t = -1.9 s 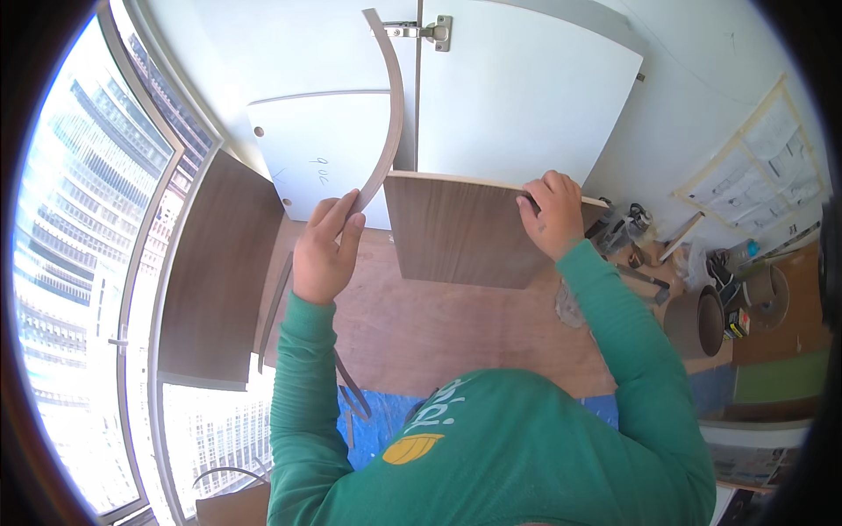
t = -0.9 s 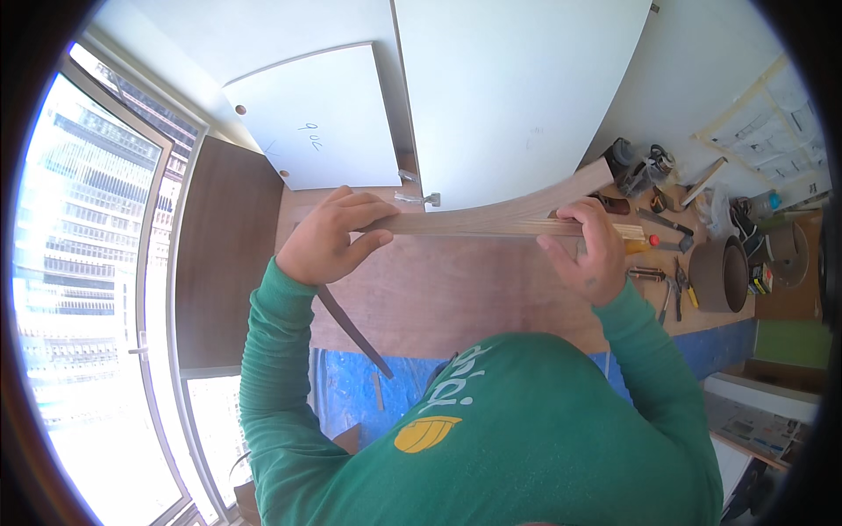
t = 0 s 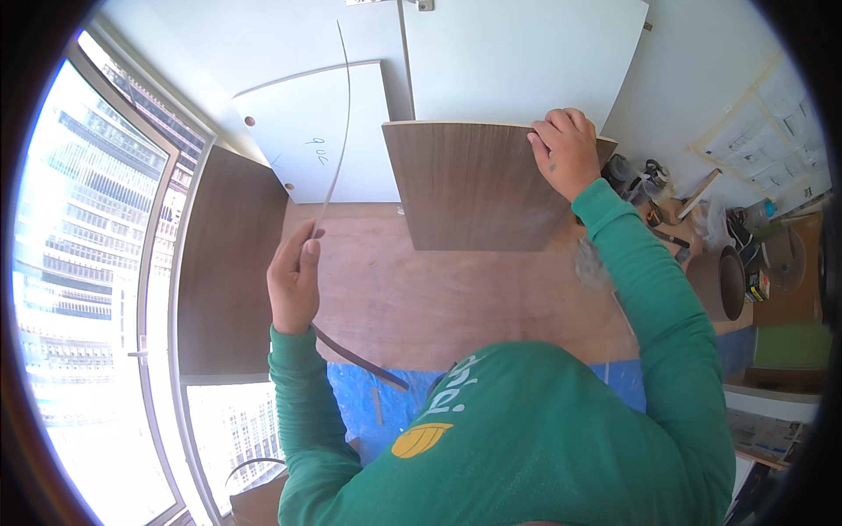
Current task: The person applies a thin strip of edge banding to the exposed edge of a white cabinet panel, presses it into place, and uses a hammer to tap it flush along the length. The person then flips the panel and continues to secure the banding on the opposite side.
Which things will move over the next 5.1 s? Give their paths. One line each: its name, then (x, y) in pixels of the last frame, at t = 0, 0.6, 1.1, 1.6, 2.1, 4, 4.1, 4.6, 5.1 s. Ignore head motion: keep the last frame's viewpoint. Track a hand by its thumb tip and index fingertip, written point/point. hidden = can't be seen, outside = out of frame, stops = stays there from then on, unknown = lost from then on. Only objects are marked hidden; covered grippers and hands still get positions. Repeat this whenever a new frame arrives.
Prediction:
long brown edge banding strip: (320, 221) (369, 253) (470, 291) (479, 310) (408, 326) (396, 285) (396, 285) (525, 302) (460, 297)
left hand: (312, 239)/(311, 223) (373, 265)/(380, 269) (483, 307)/(470, 292) (416, 342)/(409, 326) (294, 333)/(292, 310) (451, 325)/(443, 309) (459, 326)/(451, 309) (497, 324)/(496, 292) (459, 314)/(450, 277)
right hand: (534, 138)/(536, 131) (517, 181)/(519, 154) (502, 244)/(490, 252) (651, 237)/(640, 233) (734, 292)/(731, 284) (641, 329)/(639, 325) (640, 325)/(638, 320) (635, 326)/(632, 320) (624, 324)/(624, 326)

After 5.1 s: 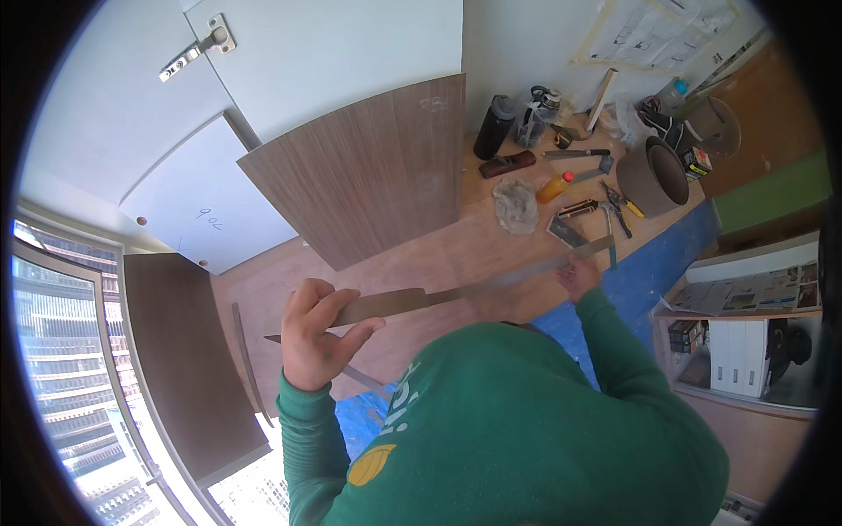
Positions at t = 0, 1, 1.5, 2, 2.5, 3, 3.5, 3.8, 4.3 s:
long brown edge banding strip: (388, 304) (370, 300) (363, 297) (361, 297) (385, 241) (422, 301) (543, 251) (614, 100) (621, 18)
left hand: (378, 329)/(352, 299) (350, 329)/(320, 301) (335, 327)/(307, 304) (333, 328)/(308, 303) (279, 338)/(260, 306) (426, 317)/(402, 289) (514, 287)/(500, 253) (434, 312)/(424, 307) (551, 205)/(540, 219)
right hand: (571, 254)/(571, 257) (561, 270)/(560, 270) (558, 273)/(557, 274) (555, 273)/(553, 274) (575, 232)/(570, 231) (512, 250)/(497, 250) (574, 242)/(562, 234) (704, 135)/(689, 137) (666, 156)/(653, 161)

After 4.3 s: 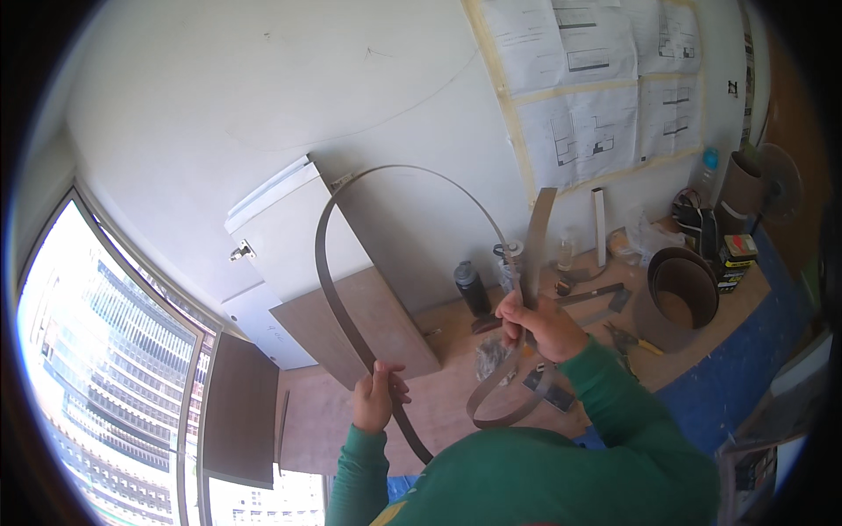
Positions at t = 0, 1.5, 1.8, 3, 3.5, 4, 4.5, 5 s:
long brown edge banding strip: (441, 176) (597, 306) (606, 306) hidden hidden hidden hidden hidden
left hand: (378, 359)/(403, 370) (416, 516)/(412, 516) (423, 523)/outside (454, 502)/(454, 509) (446, 507)/(448, 514) (445, 524)/(446, 525) outside outside
right hand: (507, 305)/(504, 313) (637, 239)/(632, 246) (653, 243)/(643, 251) (626, 294)/(626, 302) (633, 321)/(634, 329) (644, 343)/(647, 350) (589, 392)/(598, 397) (495, 429)/(504, 428)

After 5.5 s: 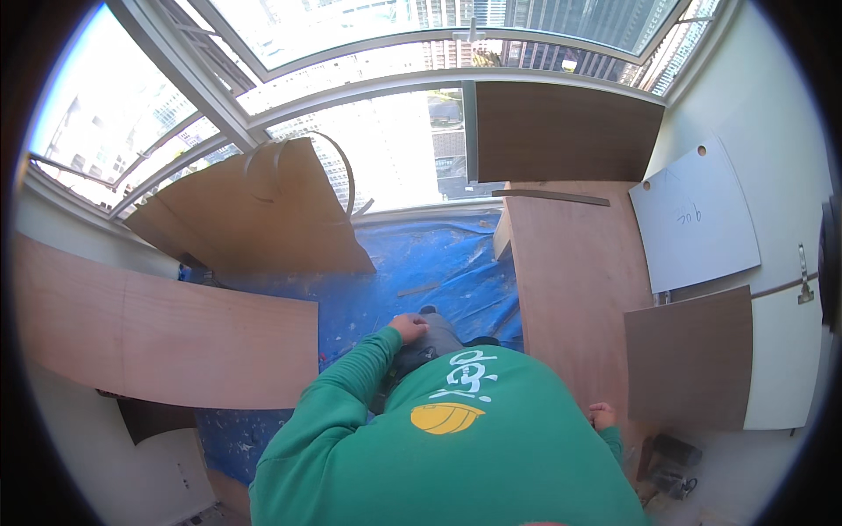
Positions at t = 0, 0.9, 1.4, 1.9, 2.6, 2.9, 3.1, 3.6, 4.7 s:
left hand: (424, 326)/(421, 321) (375, 231)/(374, 233) (452, 147)/(451, 140) (482, 121)/(472, 121) (483, 125)/(474, 123) (483, 126)/(473, 124) (482, 125)/(473, 124) (481, 95)/(469, 97) (479, 129)/(463, 123)
right hand: (588, 412)/(588, 407) (555, 342)/(554, 345) (530, 391)/(529, 395) (516, 397)/(515, 402) (515, 395)/(514, 401) (521, 386)/(519, 393) (527, 381)/(525, 386) (562, 309)/(560, 315) (635, 138)/(630, 118)

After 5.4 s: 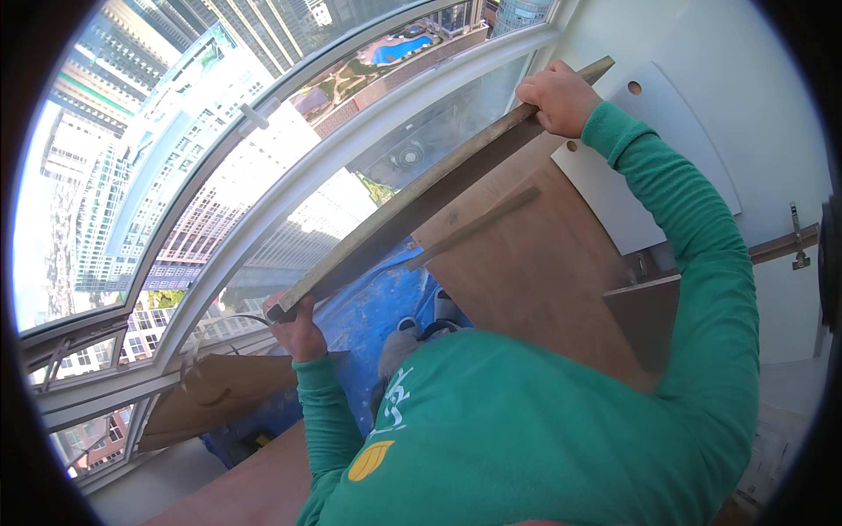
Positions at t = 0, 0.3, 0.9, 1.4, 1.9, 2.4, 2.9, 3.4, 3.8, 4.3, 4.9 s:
long dark wood panel with metal edge: (434, 195) (437, 270) (523, 394) (575, 416) (579, 416) (581, 426) (563, 403) (579, 419) stops
left hand: (305, 296)/(287, 292) (210, 332)/(202, 322) (399, 308)/(384, 270) (502, 320)/(496, 284) (483, 309)/(481, 273) (480, 322)/(458, 271) (482, 324)/(462, 272) (491, 322)/(475, 273) (489, 322)/(473, 276) (518, 383)/(540, 357) (521, 389)/(545, 361)
right hand: (543, 113)/(535, 105) (575, 219)/(572, 206) (611, 440)/(626, 436) (615, 452)/(628, 451) (610, 447)/(626, 447) (609, 453)/(628, 447) (617, 449)/(625, 448) (623, 449)/(632, 447) (614, 451)/(628, 447) stops

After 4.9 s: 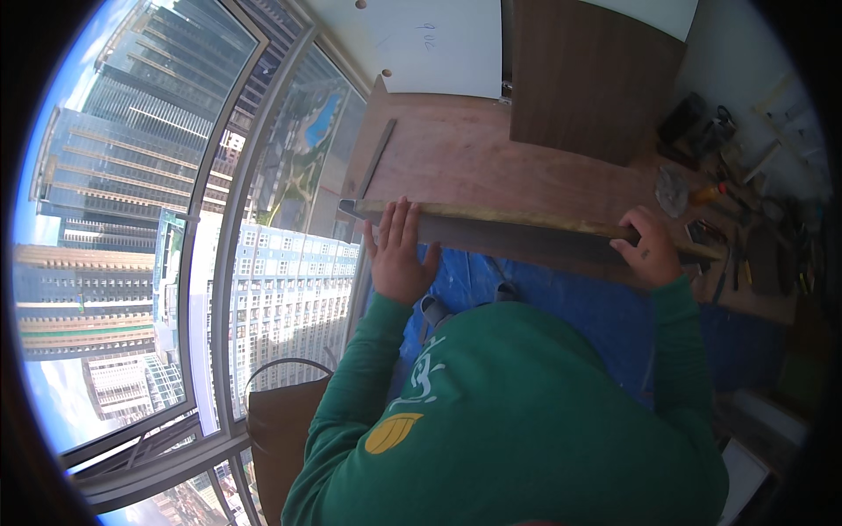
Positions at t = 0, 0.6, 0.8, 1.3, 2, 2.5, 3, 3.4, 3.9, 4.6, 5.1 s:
left hand: (433, 245)/(412, 202) (464, 257)/(458, 213) (428, 237)/(418, 214) (413, 220)/(413, 215) (400, 226)/(400, 221) (412, 237)/(408, 231) (424, 217)/(428, 210) (411, 217)/(415, 210) (421, 213)/(427, 209) (423, 210)/(429, 205) (415, 211)/(419, 202)

